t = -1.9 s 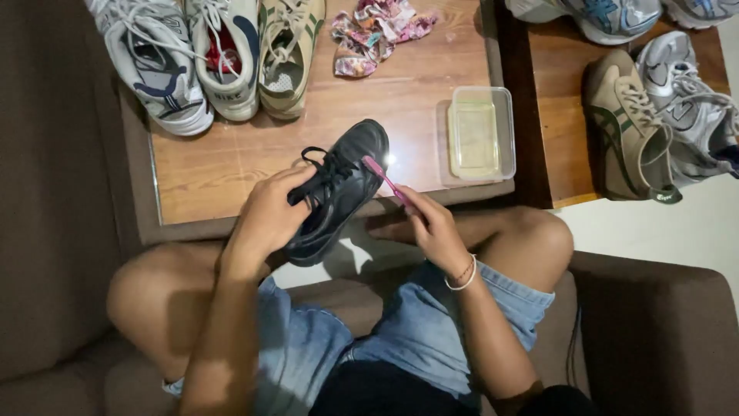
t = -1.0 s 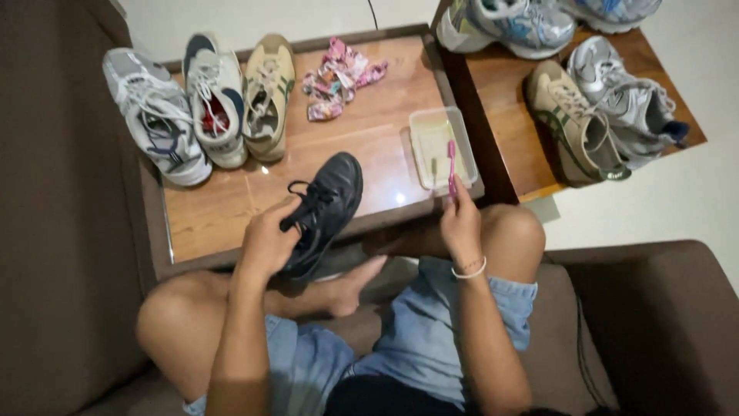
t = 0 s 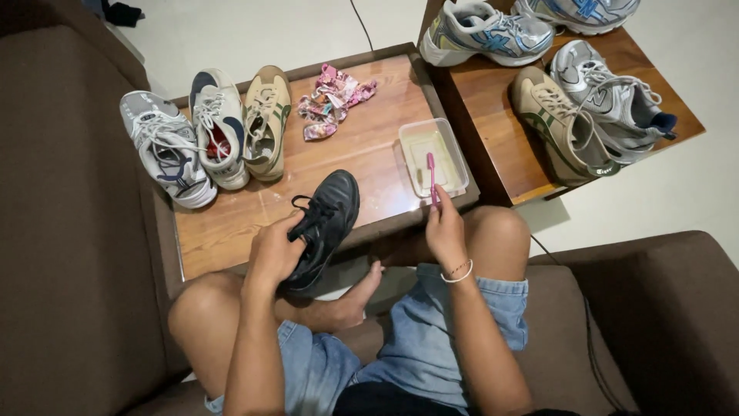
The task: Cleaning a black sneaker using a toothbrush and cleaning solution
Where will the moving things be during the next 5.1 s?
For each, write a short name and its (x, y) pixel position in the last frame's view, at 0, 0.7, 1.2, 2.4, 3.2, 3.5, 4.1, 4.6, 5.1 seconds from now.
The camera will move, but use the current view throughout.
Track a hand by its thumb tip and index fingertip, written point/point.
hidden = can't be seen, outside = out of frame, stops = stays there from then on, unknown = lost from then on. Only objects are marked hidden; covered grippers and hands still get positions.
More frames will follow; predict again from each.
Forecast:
pink toothbrush: (433, 184) (355, 219) (368, 207) (354, 225) (355, 226) (356, 226) (364, 223) (365, 215) (350, 235)
left hand: (303, 237)/(301, 213) (305, 236)/(302, 213) (297, 237)/(300, 211) (280, 234)/(293, 211) (282, 232)/(294, 206) (285, 233)/(297, 208) (287, 233)/(299, 206) (282, 235)/(295, 213) (281, 236)/(293, 212)
right hand: (434, 209)/(436, 183) (376, 239)/(357, 214) (381, 229)/(367, 203) (370, 239)/(353, 224) (373, 240)/(354, 225) (374, 242)/(354, 227) (377, 240)/(361, 225) (382, 235)/(365, 215) (371, 247)/(353, 233)

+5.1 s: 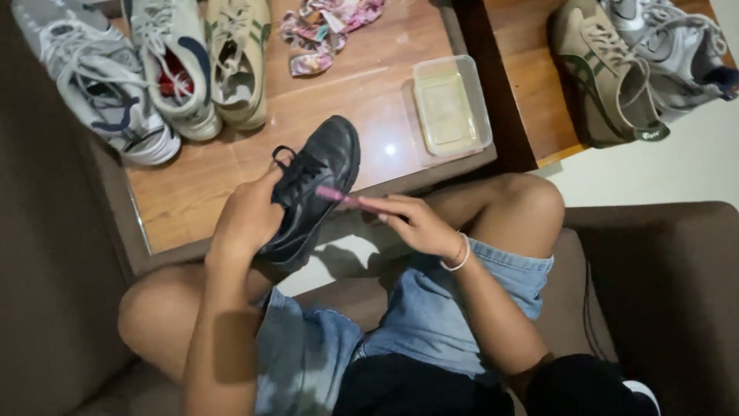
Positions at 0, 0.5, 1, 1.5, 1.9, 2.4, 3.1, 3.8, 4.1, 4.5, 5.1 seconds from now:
pink toothbrush: (356, 202) (353, 205) (366, 180) (358, 197) (363, 183) (353, 199) (361, 181) (364, 190) (367, 184) (354, 209) (355, 203)
right hand: (380, 216)/(360, 200) (377, 219)/(356, 204) (385, 201)/(367, 179) (378, 213)/(361, 196) (381, 203)/(364, 182) (372, 214)/(352, 195) (382, 204)/(364, 183) (380, 205)/(362, 186) (385, 203)/(367, 182) (375, 221)/(354, 205) (374, 217)/(350, 199)

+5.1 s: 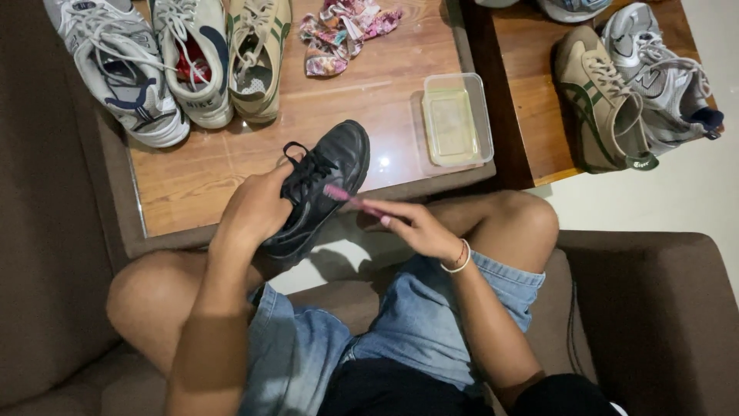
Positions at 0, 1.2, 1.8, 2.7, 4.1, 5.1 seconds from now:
pink toothbrush: (361, 205) (365, 208) (363, 208) (371, 195) (373, 186) (469, 154)
right hand: (379, 220)/(357, 200) (384, 224)/(364, 206) (382, 225)/(362, 207) (385, 215)/(369, 193) (392, 207)/(376, 184) (470, 185)/(467, 150)

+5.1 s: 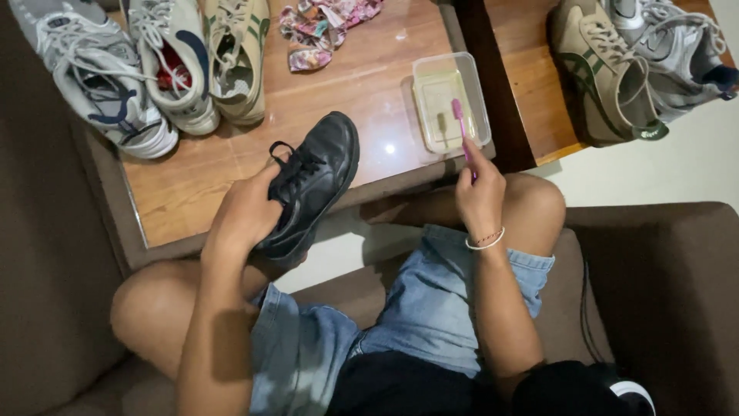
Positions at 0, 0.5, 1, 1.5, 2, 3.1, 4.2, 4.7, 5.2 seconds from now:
black sneaker: (308, 185) (309, 185) (313, 191) (313, 191) (313, 191) (329, 179) (321, 176) (323, 184) (322, 185)
pink toothbrush: (465, 139) (384, 161) (375, 179) (376, 181) (462, 131) (395, 166) (367, 195) (349, 218) (379, 189)
left hand: (272, 203)/(282, 167) (272, 202)/(282, 168) (189, 237)/(181, 226) (135, 346)/(155, 336) (155, 360)/(164, 379) (310, 217)/(285, 211) (257, 178)/(272, 190) (264, 191)/(279, 198) (263, 191)/(277, 198)
right hand: (469, 171)/(463, 135) (405, 189)/(387, 166) (404, 203)/(378, 179) (400, 200)/(381, 182) (464, 166)/(464, 134) (406, 194)/(397, 166) (392, 218)/(371, 198) (385, 240)/(357, 223) (399, 216)/(379, 194)

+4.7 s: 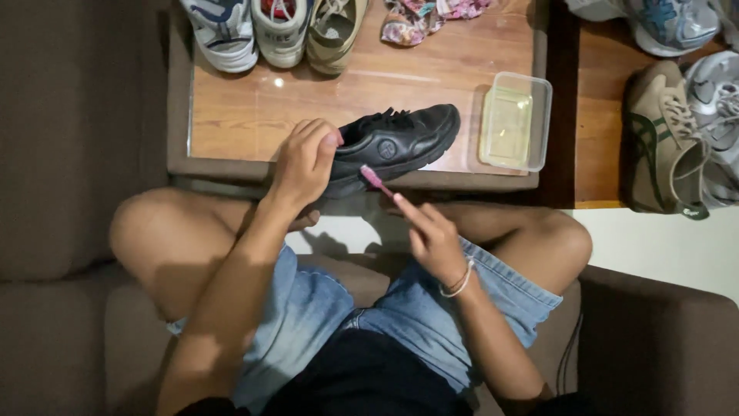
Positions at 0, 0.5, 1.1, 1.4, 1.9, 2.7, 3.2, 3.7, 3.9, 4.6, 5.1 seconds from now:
pink toothbrush: (389, 193) (430, 174) (439, 175) (438, 178) (467, 156) (440, 175) (433, 178) (453, 163) (431, 180) (455, 161) (450, 164)
right hand: (414, 225)/(397, 199) (438, 207)/(431, 178) (448, 202)/(439, 176) (448, 207)/(438, 179) (470, 189)/(470, 158) (448, 200)/(440, 173) (441, 204)/(432, 180) (457, 192)/(456, 163) (439, 202)/(430, 177) (459, 191)/(455, 160) (454, 193)/(453, 167)

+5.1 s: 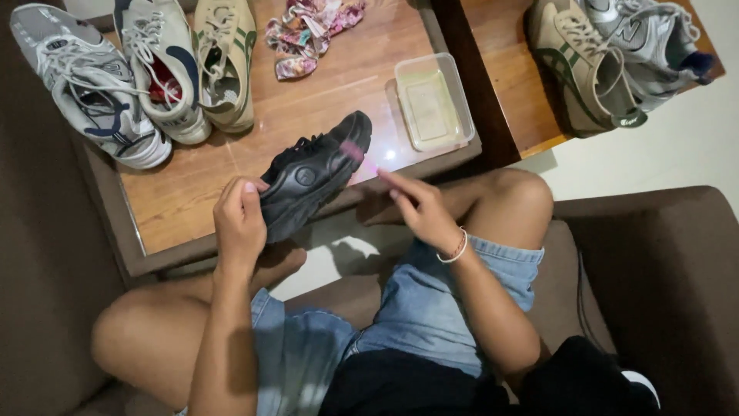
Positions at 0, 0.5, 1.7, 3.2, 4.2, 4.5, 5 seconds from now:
black sneaker: (308, 177) (307, 177) (311, 177) (288, 166) stops
pink toothbrush: (375, 170) (363, 192) (366, 189) (470, 120) (458, 121) (421, 131) (346, 159)
left hand: (246, 182)/(264, 193) (244, 183)/(263, 194) (248, 185)/(264, 195) (403, 221)/(410, 217) (363, 258)/(374, 228) (434, 235)/(434, 232) (259, 187)/(214, 153)
right hand: (392, 194)/(379, 171) (385, 209)/(366, 191) (390, 207)/(365, 187) (475, 153)/(475, 124) (465, 158)/(465, 123) (429, 169)/(421, 138) (372, 194)/(351, 164)

